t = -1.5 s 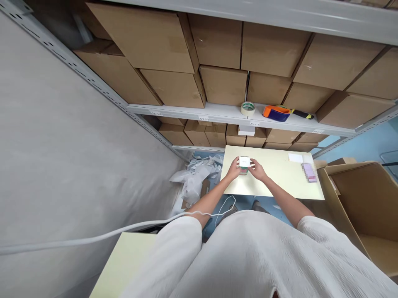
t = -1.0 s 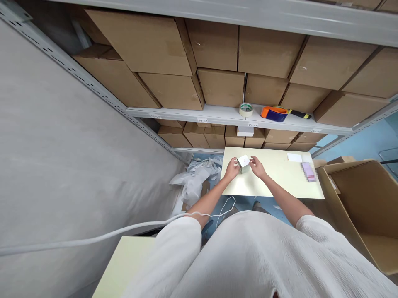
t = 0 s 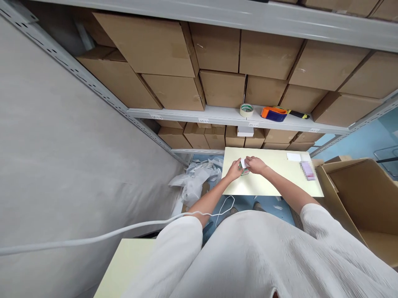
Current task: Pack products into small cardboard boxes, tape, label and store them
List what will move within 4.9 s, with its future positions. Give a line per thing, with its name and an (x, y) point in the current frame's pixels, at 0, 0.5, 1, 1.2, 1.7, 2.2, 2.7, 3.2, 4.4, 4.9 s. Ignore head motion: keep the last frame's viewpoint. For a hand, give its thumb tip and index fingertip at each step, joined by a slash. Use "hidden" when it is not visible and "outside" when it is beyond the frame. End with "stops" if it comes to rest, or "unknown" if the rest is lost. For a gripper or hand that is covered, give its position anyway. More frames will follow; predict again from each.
mint green bottle: hidden hidden hidden hidden hidden hidden (246, 165) (246, 165) (246, 163) (249, 153)
left hand: (243, 169)/(242, 158) (243, 170)/(241, 157) (244, 171)/(244, 158) (244, 171)/(245, 158) (243, 170)/(248, 159) (243, 170)/(248, 164) (243, 171)/(247, 162) (243, 170)/(241, 168) (243, 169)/(243, 154) (242, 168)/(243, 152)
right hand: (247, 167)/(244, 163) (245, 161)/(245, 160) (251, 155)/(251, 152) (246, 163)/(247, 159) (248, 167)/(246, 159) (254, 164)/(252, 161) (253, 164)/(248, 163) (247, 165)/(246, 166) (248, 164)/(248, 157) (255, 148)/(258, 139)

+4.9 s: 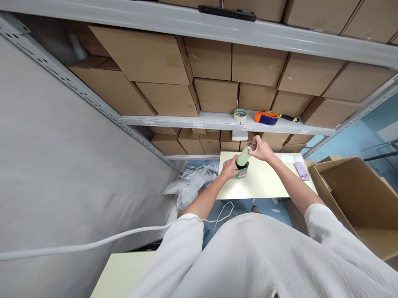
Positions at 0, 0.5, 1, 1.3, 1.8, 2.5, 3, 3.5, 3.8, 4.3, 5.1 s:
left hand: (238, 171)/(238, 155) (245, 165)/(242, 154) (244, 158)/(240, 152) (245, 161)/(241, 153) (246, 162)/(241, 151) (246, 163)/(242, 153) (244, 162)/(242, 152) (242, 154)/(240, 153) (240, 152)/(241, 158) (248, 163)/(240, 154) (246, 166)/(242, 154)
right hand: (250, 151)/(252, 142) (249, 145)/(253, 140) (243, 154)/(243, 149) (243, 153)/(244, 152) (243, 154)/(244, 151) (243, 156)/(244, 152) (244, 156)/(244, 153) (245, 156)/(246, 153) (245, 156)/(246, 154) (246, 159)/(247, 155) (247, 161)/(249, 147)

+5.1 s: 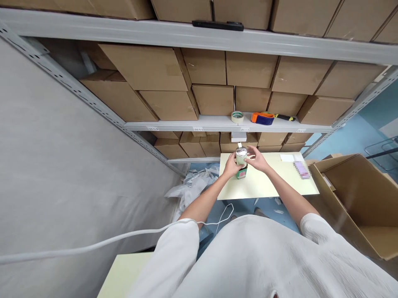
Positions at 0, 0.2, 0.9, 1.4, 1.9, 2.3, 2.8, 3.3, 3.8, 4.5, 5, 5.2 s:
green and white product box: (241, 172) (241, 172) (241, 172) (240, 171) (241, 169) (241, 168) (240, 168) (241, 168) (241, 169) (241, 168) (238, 165) (234, 160)
mint green bottle: (241, 156) (242, 157) (243, 161) (241, 165) (241, 166) hidden hidden hidden hidden hidden hidden hidden
left hand: (244, 165)/(240, 153) (243, 165)/(241, 154) (237, 169)/(236, 160) (237, 170)/(235, 164) (235, 168)/(235, 158) (236, 166)/(238, 163) (235, 164)/(235, 162) (239, 169)/(238, 163) (237, 167)/(238, 163) (236, 169)/(239, 162) (235, 168)/(236, 160) (231, 165)/(233, 157)
right hand: (244, 160)/(246, 146) (243, 160)/(242, 143) (243, 164)/(240, 153) (241, 169)/(241, 160) (247, 158)/(246, 156) (246, 164)/(247, 159) (247, 163)/(244, 161) (245, 169)/(244, 163) (245, 166)/(244, 163) (244, 172)/(242, 165) (242, 167)/(240, 162) (237, 163)/(235, 157)

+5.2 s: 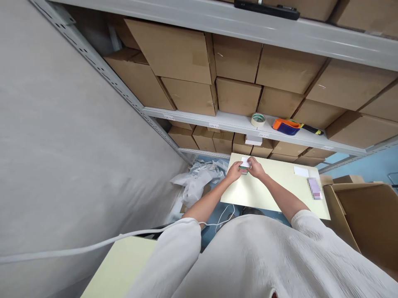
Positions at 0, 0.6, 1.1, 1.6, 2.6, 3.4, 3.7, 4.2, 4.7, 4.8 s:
green and white product box: (244, 165) (236, 157) stops
orange and blue tape dispenser: (287, 127) (287, 127) (287, 127) (287, 127) (293, 142) (308, 192) (309, 191) (311, 191) (315, 196) (315, 196)
left hand: (241, 170)/(244, 162) (232, 163)/(235, 153) (234, 168)/(236, 157) (254, 175)/(260, 168) (274, 180)/(278, 176) (284, 196)/(288, 194) (290, 198)/(293, 196) (292, 198)/(294, 196) (279, 203)/(282, 199) (277, 205)/(280, 200)
right hand: (248, 169)/(247, 163) (239, 159)/(237, 153) (247, 164)/(245, 157) (286, 146)/(287, 138) (294, 152)/(293, 148) (305, 199)/(305, 199) (304, 198)/(305, 197) (303, 196)/(305, 194) (292, 195)/(289, 194) (289, 196)/(286, 194)

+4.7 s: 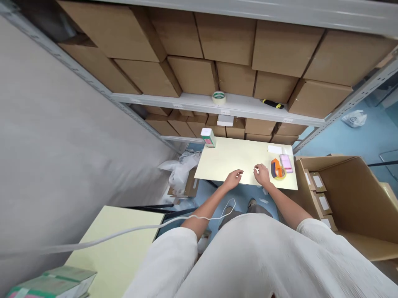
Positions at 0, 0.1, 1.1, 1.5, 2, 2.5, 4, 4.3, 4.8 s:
left hand: (240, 176)/(244, 173) (238, 177)/(242, 174) (193, 256)/(191, 246) outside outside outside outside outside unknown
right hand: (255, 169)/(254, 169) (252, 170)/(250, 169) (195, 226)/(196, 227) outside outside outside outside outside outside

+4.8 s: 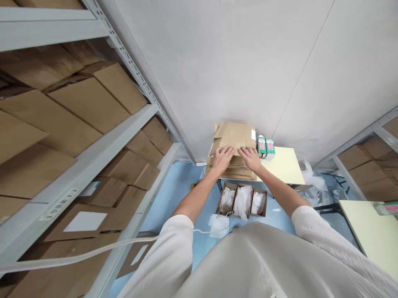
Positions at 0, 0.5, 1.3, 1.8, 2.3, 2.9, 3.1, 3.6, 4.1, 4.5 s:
flattened cardboard box: (236, 138) (235, 141) (239, 140) (245, 139) (258, 138) (289, 150) (306, 160) (374, 217) outside outside
left hand: (230, 157)/(238, 148) (229, 161)/(236, 154) (218, 163)/(220, 149) (220, 166)/(229, 159) (222, 166)/(229, 159) (269, 165)/(274, 157) (291, 174)/(297, 167) (358, 220)/(367, 223) (380, 248)/(388, 258) (374, 234)/(380, 241)
right hand: (243, 158)/(237, 149) (241, 159)/(234, 152) (252, 153)/(246, 148) (258, 151)/(251, 144) (270, 150)/(264, 143) (302, 168)/(297, 158) (319, 180)/(314, 169) (389, 247)/(380, 230) outside (394, 266)/(394, 262)

